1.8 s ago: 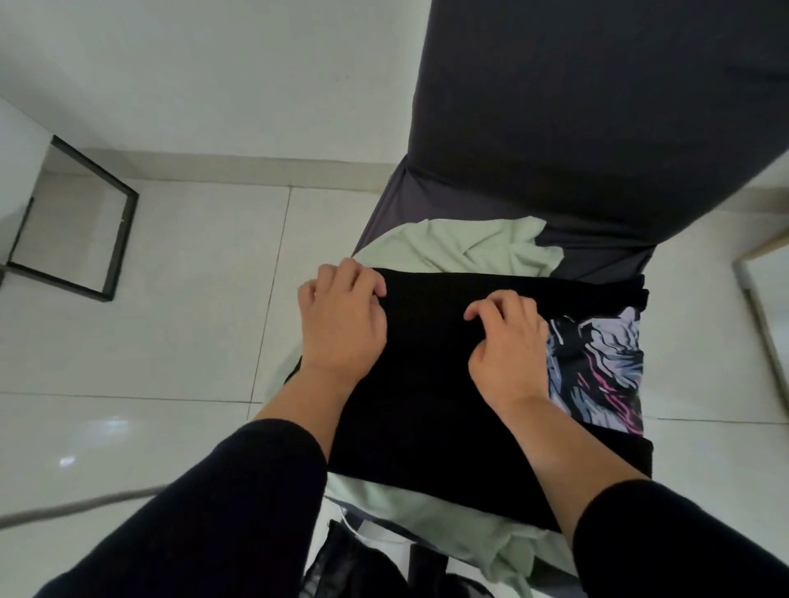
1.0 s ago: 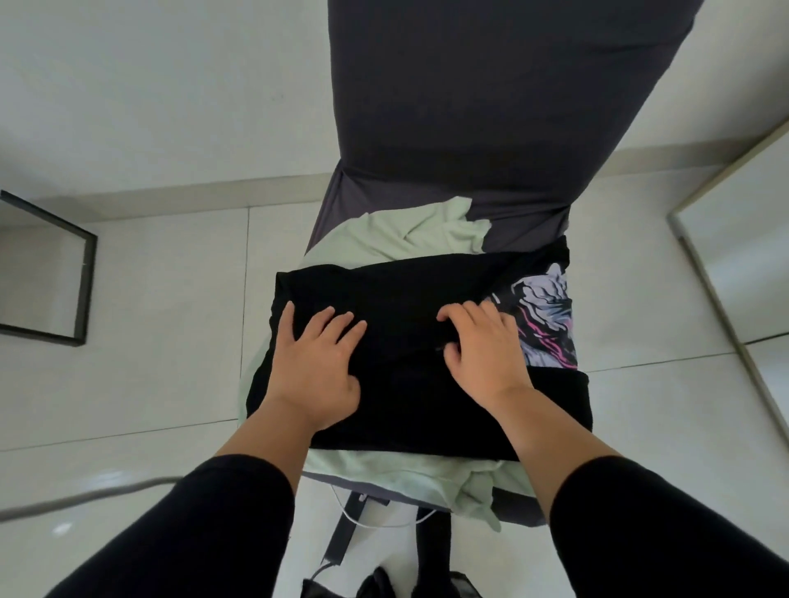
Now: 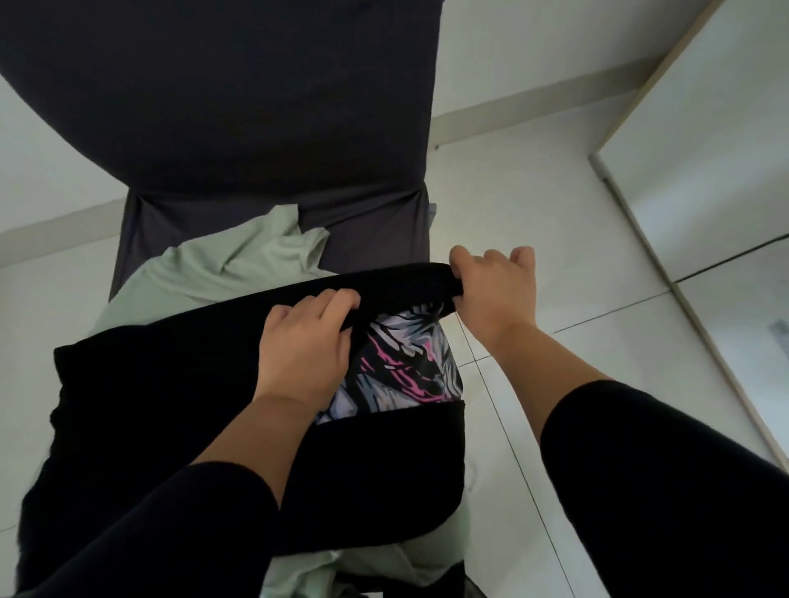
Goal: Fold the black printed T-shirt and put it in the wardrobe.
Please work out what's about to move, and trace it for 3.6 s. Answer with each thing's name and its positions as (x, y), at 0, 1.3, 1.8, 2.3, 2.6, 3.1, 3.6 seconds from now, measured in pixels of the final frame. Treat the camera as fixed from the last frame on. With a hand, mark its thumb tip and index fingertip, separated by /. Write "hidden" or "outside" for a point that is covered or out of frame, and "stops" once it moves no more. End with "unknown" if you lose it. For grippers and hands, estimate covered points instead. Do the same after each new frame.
black printed T-shirt: (247, 413) (258, 441) (237, 444) (229, 447) (229, 448) (208, 461) (251, 440)
left hand: (343, 330)/(353, 305) (199, 450)/(223, 418) (144, 478)/(138, 423) (61, 499)/(66, 489) (108, 471)/(105, 492) (33, 531)/(19, 494) (194, 446)/(186, 392)
right hand: (472, 287)/(464, 277) (419, 393)/(392, 378) (268, 441)/(241, 398) (244, 446)/(231, 417) (258, 441)/(249, 417) (247, 468)/(238, 426) (366, 432)/(359, 399)

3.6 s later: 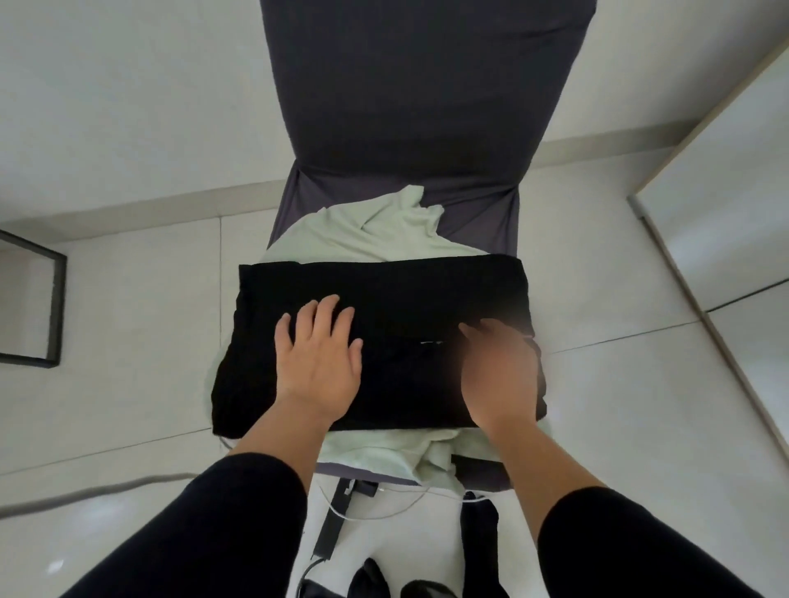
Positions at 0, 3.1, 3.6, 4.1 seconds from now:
black printed T-shirt: (388, 345) (411, 314) (372, 329) (340, 342)
left hand: (357, 336)/(348, 301) (498, 165)/(516, 203) unknown

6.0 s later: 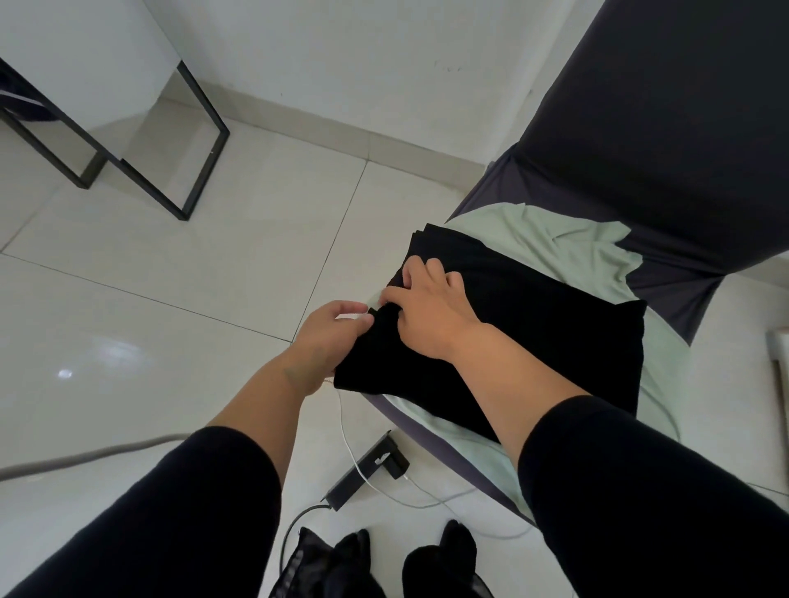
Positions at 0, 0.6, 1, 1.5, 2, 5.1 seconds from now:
black printed T-shirt: (499, 339) (506, 340) (497, 346) (489, 338) (501, 355) hidden
left hand: (367, 316)/(370, 310) (367, 267)/(392, 303) (413, 258)/(399, 277) (418, 204)/(416, 214) (515, 282)/(501, 248) unknown
right hand: (398, 308)/(378, 296) (429, 291)/(403, 267) (473, 250)/(475, 234) (475, 224)/(464, 224) (610, 276)/(598, 298) unknown

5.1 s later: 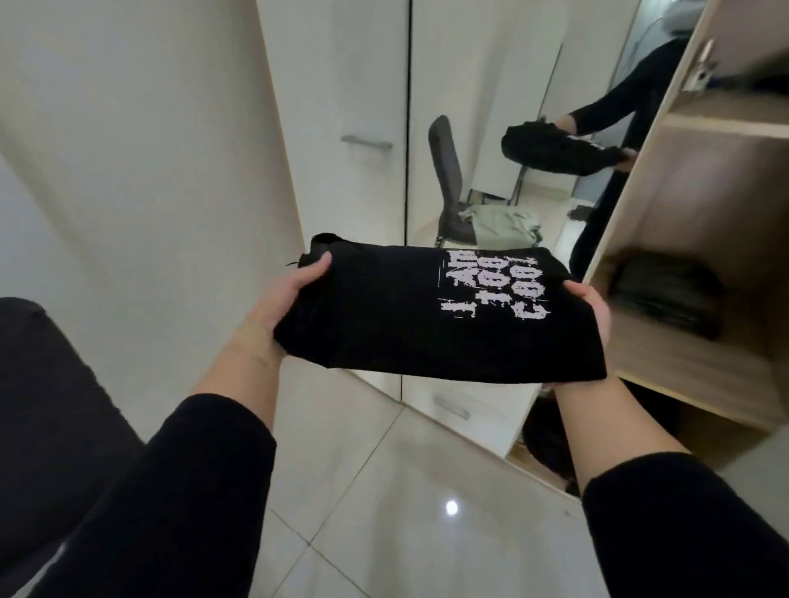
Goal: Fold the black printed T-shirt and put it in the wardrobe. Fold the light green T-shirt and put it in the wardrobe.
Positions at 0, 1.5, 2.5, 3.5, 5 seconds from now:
black printed T-shirt: (438, 312) (671, 352) (675, 357) (675, 357) hidden
light green T-shirt: (503, 227) (503, 227) (503, 227) (503, 227) outside
left hand: (335, 251)/(356, 270) (622, 335)/(620, 317) (607, 367)/(612, 351) (378, 487)/(383, 453) outside
right hand: (559, 278)/(550, 283) (732, 372)/(749, 365) (715, 420)/(722, 397) (503, 464)/(489, 437) outside

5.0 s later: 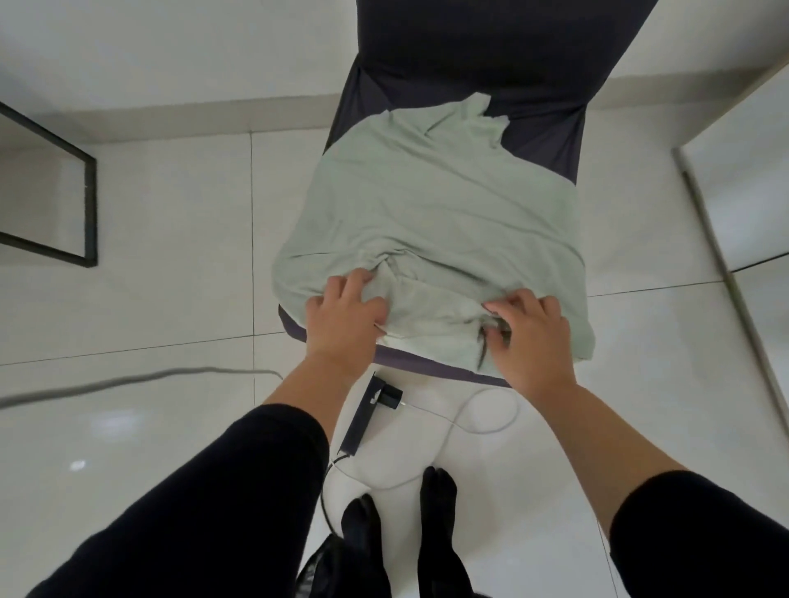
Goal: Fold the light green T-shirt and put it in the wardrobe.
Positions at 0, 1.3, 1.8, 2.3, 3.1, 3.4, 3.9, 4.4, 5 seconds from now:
light green T-shirt: (432, 240) (420, 265) (431, 259) (441, 174) (431, 212) (440, 207) (446, 202) (452, 195) (442, 200)
left hand: (377, 327)/(382, 316) (442, 186)/(438, 189) (452, 131)/(459, 135) (444, 204)/(455, 162) (342, 252)/(356, 261) (342, 195)/(335, 215) (325, 192)/(319, 203) (300, 219)/(307, 232) (278, 247)/(284, 254)
right hand: (490, 326)/(488, 308) (560, 214)/(576, 174) (603, 193)/(608, 205) (535, 220)/(525, 177) (491, 209)/(501, 223) (468, 186)/(477, 182) (472, 201)/(485, 171) (442, 249)/(440, 237) (504, 268)/(492, 250)

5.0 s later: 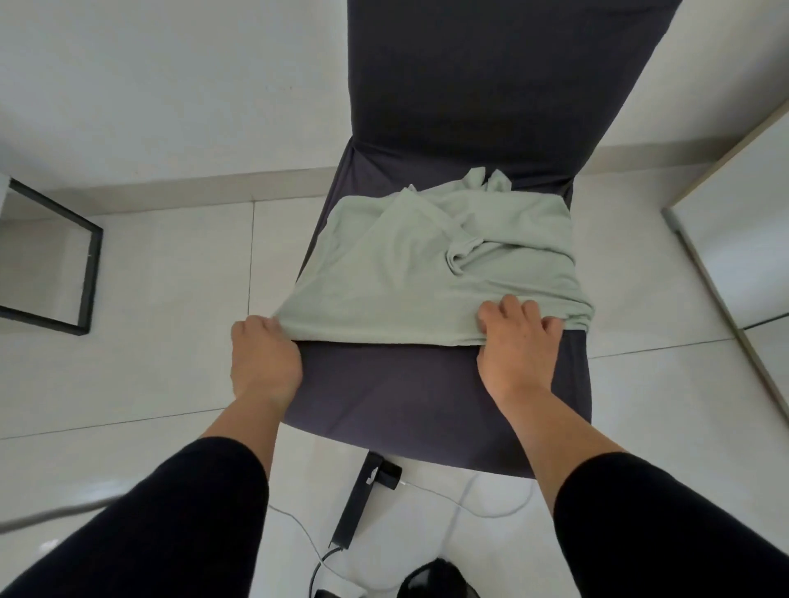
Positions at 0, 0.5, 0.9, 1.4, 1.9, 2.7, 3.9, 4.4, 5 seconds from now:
light green T-shirt: (438, 265) (443, 273) (433, 270) (472, 267) (518, 275) (519, 282) (453, 288) (473, 287) (475, 299)
left hand: (263, 326)/(270, 332) (494, 341)/(505, 304) (583, 308)/(583, 279) (610, 325)/(610, 319) (659, 332)/(650, 341) (649, 332)/(625, 332) (549, 357)/(561, 350) (581, 383)/(586, 389) (454, 393)/(496, 362)
right hand: (503, 343)/(489, 323) (553, 354)/(547, 324) (582, 320)/(570, 308) (683, 398)/(665, 397) (687, 443)/(702, 452) (754, 399)/(782, 385) (600, 385)/(586, 368) (604, 420)/(602, 420) (603, 445)/(597, 420)

